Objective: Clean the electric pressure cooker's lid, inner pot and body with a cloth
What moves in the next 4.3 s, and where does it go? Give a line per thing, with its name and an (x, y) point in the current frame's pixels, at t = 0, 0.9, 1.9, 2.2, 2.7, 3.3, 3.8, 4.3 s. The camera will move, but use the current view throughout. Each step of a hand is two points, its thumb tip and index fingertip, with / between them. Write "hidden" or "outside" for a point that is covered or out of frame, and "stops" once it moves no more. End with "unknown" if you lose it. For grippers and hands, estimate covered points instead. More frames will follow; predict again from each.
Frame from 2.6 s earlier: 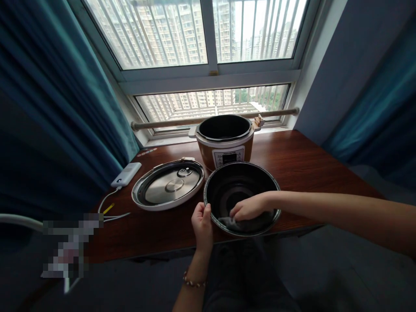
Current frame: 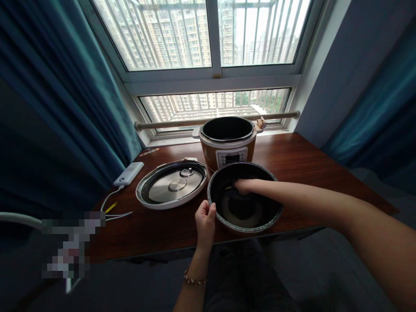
gold inner pot with black interior: (246, 198) (246, 197) (262, 203) (278, 192) (278, 194) (266, 205) (262, 215) (282, 205)
dark grey cleaning cloth: (237, 190) hidden (301, 189) (332, 214) (306, 230) (324, 202) (301, 214) (283, 254)
left hand: (214, 203)/(210, 214) (214, 203)/(210, 214) (224, 210)/(220, 220) (239, 202)/(236, 205) (281, 193)/(277, 185) (254, 227)/(248, 212) (249, 234)/(248, 217) (256, 242)/(249, 224)

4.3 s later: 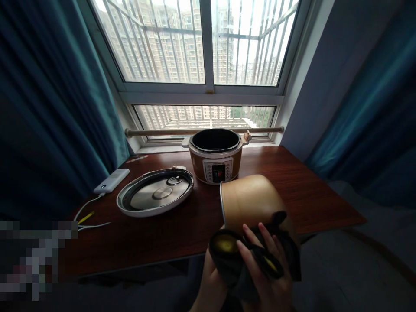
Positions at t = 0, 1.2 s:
gold inner pot with black interior: (256, 213) (239, 246)
dark grey cleaning cloth: (250, 258) (217, 233)
left hand: (230, 249)/(226, 232) (199, 264)/(201, 251)
right hand: (248, 279)/(239, 246) (210, 257)/(208, 246)

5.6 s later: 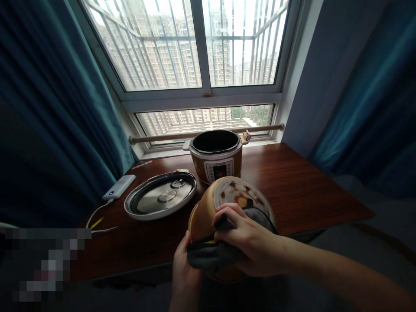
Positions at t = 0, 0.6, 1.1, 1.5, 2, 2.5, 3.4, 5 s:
dark grey cleaning cloth: (222, 249) (219, 234) (211, 236) (207, 234) (246, 188) (202, 232) (243, 183) (217, 244)
right hand: (230, 258)/(215, 246) (223, 242)/(212, 233) (210, 245)/(204, 236) (208, 240)/(200, 230) (246, 190)/(243, 186) (198, 241)/(190, 230) (237, 177)/(235, 175) (221, 253)/(209, 241)

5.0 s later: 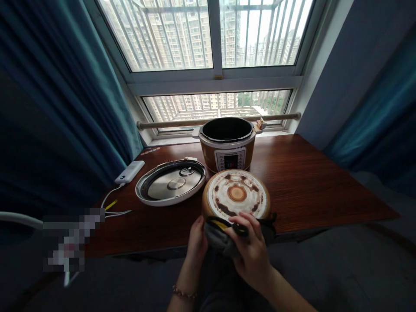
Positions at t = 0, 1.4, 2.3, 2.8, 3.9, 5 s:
gold inner pot with black interior: (237, 208) (234, 210) (236, 211) (236, 211) (269, 269) (256, 217)
dark grey cleaning cloth: (233, 237) (265, 193) (228, 208) (254, 179) (261, 223) (292, 259)
left hand: (207, 216)/(208, 213) (208, 217)/(209, 213) (208, 217)/(208, 212) (209, 217)/(209, 212) (221, 252)/(222, 238) (216, 215)/(218, 205)
right hand: (236, 246)/(224, 233) (265, 188)/(263, 184) (217, 195)/(210, 190) (251, 168)/(248, 166) (271, 226)/(253, 218) (289, 212)/(287, 209)

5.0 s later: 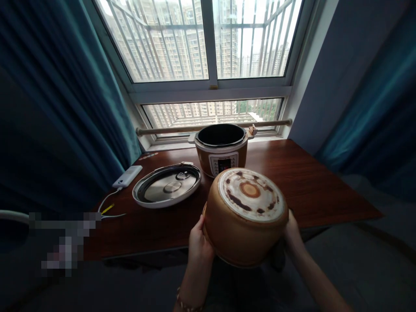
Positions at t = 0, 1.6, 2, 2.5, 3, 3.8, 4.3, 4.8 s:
gold inner pot with black interior: (246, 217) (237, 205) (233, 204) (251, 219) (235, 207) stops
dark grey cleaning cloth: (278, 257) hidden hidden (283, 271) (285, 250) (289, 217) (250, 235) (261, 238)
left hand: (208, 215)/(210, 206) (248, 235)/(253, 221) (249, 224)/(252, 214) (271, 260)/(273, 245) (250, 235)/(254, 225) (259, 245)/(256, 225) (208, 228)/(214, 244) (215, 227)/(217, 246)

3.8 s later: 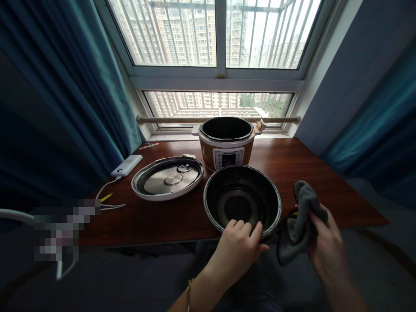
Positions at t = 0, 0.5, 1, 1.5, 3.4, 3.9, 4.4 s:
dark grey cleaning cloth: (299, 221) (255, 237) (264, 239) (231, 231) hidden (222, 212) (215, 190)
left hand: (266, 248)/(263, 227) (212, 226)/(217, 243) (219, 226)/(221, 245) (218, 227)/(223, 242) stops
right hand: (306, 209)/(307, 201) (231, 220)/(235, 223) (249, 226)/(247, 228) (215, 214)/(217, 214) unknown

